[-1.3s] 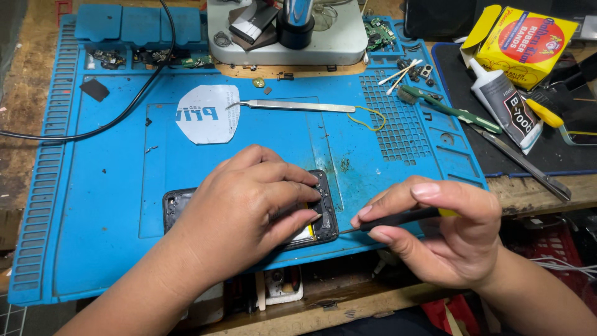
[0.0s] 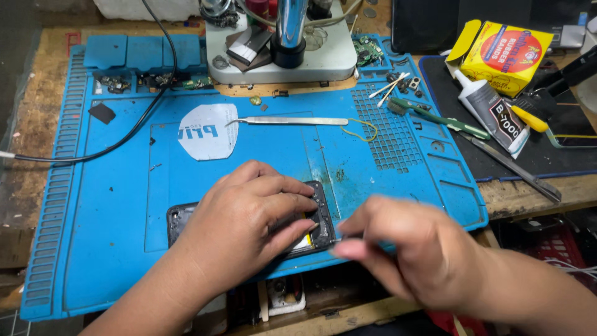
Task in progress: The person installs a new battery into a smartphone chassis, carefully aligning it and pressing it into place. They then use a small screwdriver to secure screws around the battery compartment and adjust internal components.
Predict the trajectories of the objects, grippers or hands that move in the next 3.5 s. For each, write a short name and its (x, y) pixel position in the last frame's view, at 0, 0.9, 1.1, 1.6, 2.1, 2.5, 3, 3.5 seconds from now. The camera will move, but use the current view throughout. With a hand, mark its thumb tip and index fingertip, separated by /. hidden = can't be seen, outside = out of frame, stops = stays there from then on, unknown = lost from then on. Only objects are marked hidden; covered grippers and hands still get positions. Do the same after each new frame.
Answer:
small black and yellow screwdriver: (373, 240) (356, 235) (351, 246) (357, 240) (352, 242) (410, 105) (260, 54) (253, 51)
right hand: (348, 256)/(362, 227) (357, 259)/(375, 236) (333, 259)/(358, 245) (345, 252)/(372, 238) (353, 254)/(366, 243) (371, 127)/(434, 88) (249, 72)/(259, 36) (241, 70)/(248, 37)

